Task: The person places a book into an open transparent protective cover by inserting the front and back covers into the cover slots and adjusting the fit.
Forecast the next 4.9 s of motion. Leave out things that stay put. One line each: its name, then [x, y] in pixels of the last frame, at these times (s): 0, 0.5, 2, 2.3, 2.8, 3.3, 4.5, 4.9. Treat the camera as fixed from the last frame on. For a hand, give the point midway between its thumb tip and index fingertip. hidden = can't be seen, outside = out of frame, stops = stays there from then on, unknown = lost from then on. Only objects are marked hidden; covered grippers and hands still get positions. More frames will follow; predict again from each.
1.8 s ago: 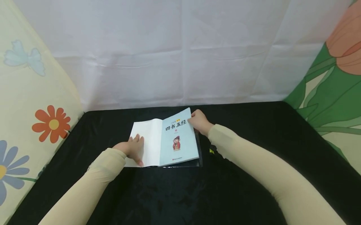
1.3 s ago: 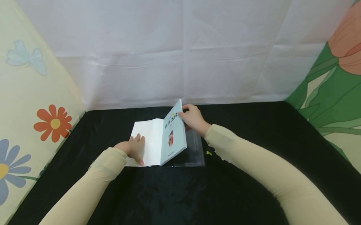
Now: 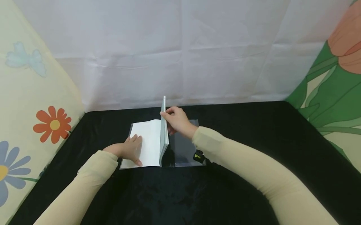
left hand: [149, 151] [161, 127] [169, 126] [168, 126] [163, 125] [153, 127] [138, 137] [134, 138]
right hand: [169, 114] [167, 114] [168, 116] [170, 117] [181, 122] [191, 127] [193, 136] [193, 136]

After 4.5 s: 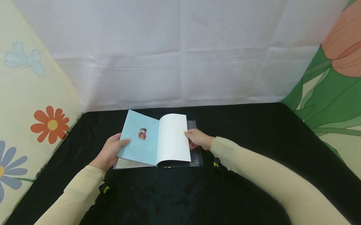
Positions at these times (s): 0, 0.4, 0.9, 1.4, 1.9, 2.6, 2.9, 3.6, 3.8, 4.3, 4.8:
light blue paperback book: [157, 141] [156, 141] [156, 141] [156, 142] [156, 143] [155, 143] [155, 142] [149, 143] stops
left hand: [136, 137] [133, 138] [131, 140] [130, 141] [157, 134] [186, 136] [189, 140] [176, 142] [176, 143] [176, 143] [179, 145]
right hand: [191, 137] [191, 137] [189, 137] [188, 137] [188, 137] [186, 137] [186, 137] [187, 143] stops

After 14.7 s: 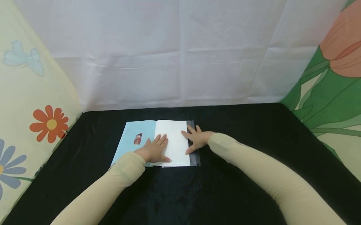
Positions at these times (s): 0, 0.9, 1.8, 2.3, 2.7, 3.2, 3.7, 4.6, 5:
light blue paperback book: [154, 143] [154, 143] [154, 142] [154, 140] [153, 140] [147, 141] [140, 142] stops
transparent plastic book cover: hidden [174, 143] [172, 138] [169, 136] [166, 135] [159, 134] [153, 136] [145, 136] [142, 137]

